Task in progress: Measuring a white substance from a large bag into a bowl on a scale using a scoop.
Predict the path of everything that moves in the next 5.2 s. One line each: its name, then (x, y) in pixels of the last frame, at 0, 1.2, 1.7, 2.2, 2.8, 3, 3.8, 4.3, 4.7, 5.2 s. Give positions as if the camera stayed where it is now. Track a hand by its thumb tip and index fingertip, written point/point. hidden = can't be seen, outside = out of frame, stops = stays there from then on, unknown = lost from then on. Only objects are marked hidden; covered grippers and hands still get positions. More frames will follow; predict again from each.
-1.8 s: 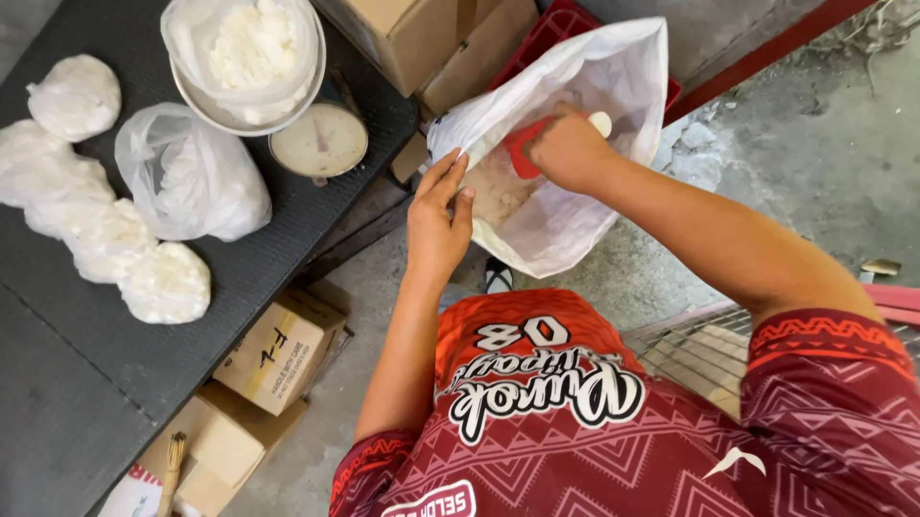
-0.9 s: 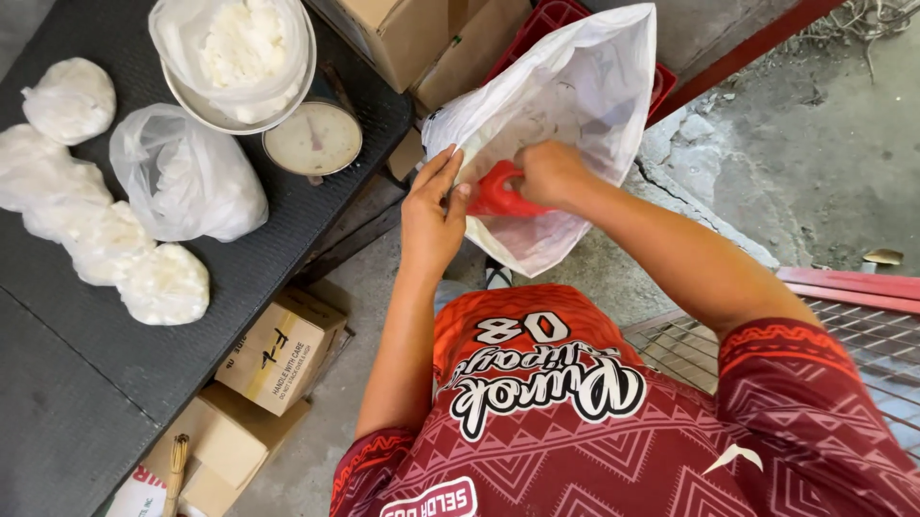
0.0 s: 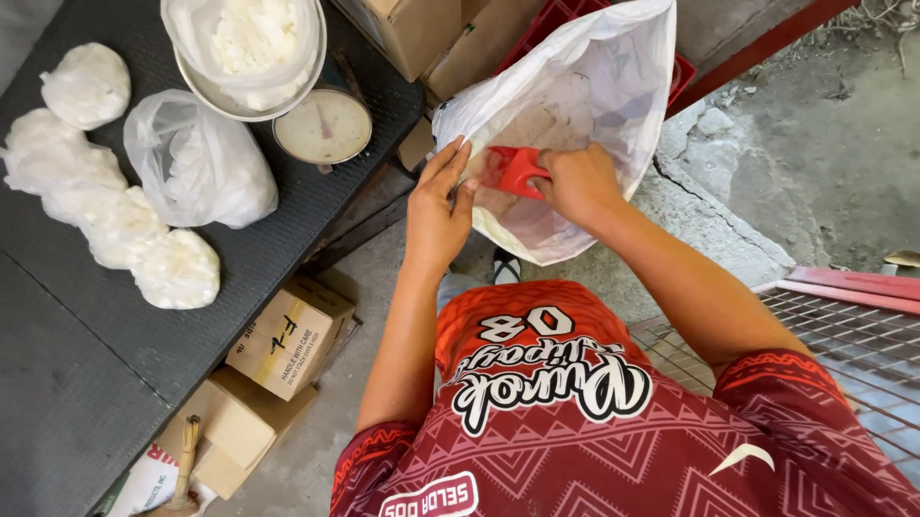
red plastic scoop: (517, 171) (543, 179) (516, 132) (383, 45) (318, 32) (308, 34) (339, 19) (441, 6) (529, 59) (577, 129)
left hand: (470, 182)/(470, 143) (470, 180)/(473, 144) (355, 156)/(341, 111) (249, 136)/(217, 90) (303, 106)/(267, 60) (297, 111)/(267, 66) (280, 118)/(247, 79) (333, 130)/(296, 83) (431, 143)/(415, 97) (429, 160)/(420, 124)
right hand: (531, 185)/(539, 173) (573, 195)/(587, 180) (573, 152)/(584, 143) (436, 48)/(449, 35) (349, 39)/(362, 2) (336, 54)/(341, 19) (391, 41)/(404, 14) (494, 36)/(511, 40) (577, 92)/(593, 98) (628, 152)/(644, 155)

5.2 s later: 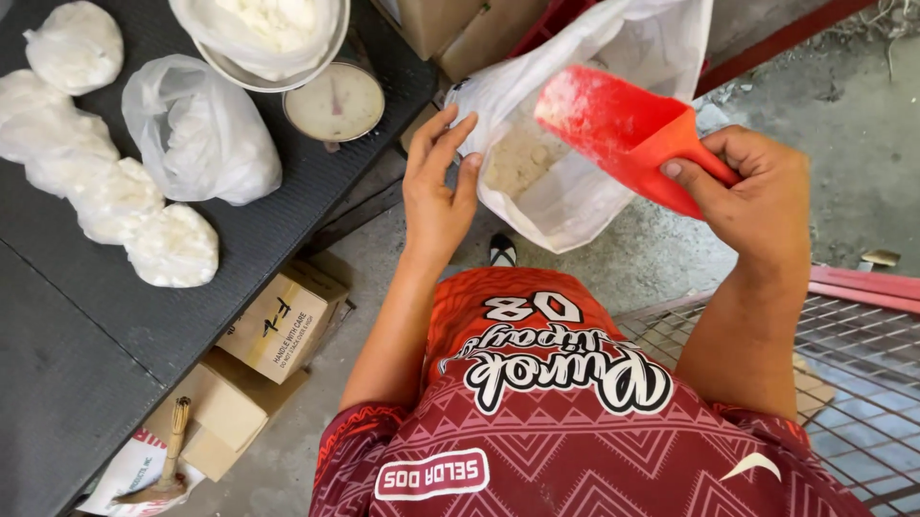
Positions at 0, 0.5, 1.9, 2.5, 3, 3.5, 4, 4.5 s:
red plastic scoop: (624, 135) (535, 137) (509, 161) (553, 167) (567, 118) (448, 53) (369, 18) (367, 9)
left hand: (476, 157)/(472, 120) (470, 190)/(467, 155) (480, 190)/(480, 162) (464, 176)/(463, 139) (339, 145)/(320, 101) (289, 139)/(257, 96) (348, 124)/(307, 69) (349, 132)/(304, 76)
right hand: (675, 161)/(690, 165) (553, 150)/(564, 132) (520, 173)/(527, 163) (586, 188)/(600, 170) (628, 146)/(639, 138) (512, 70)/(524, 57) (417, 36)/(419, 7) (425, 27)/(437, 8)

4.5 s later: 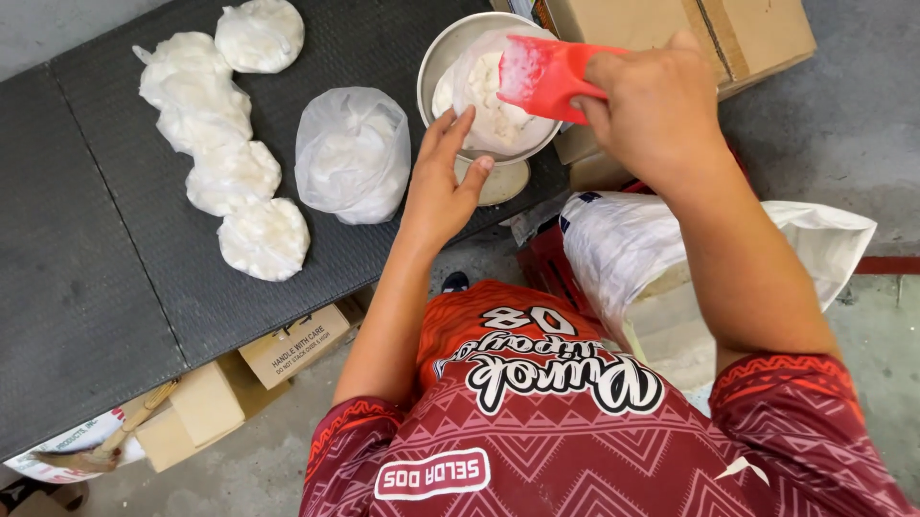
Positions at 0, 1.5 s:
red plastic scoop: (548, 78) (705, 203)
left hand: (485, 160)/(470, 107) (585, 208)/(596, 175)
right hand: (585, 104)/(602, 94) (734, 251)/(747, 256)

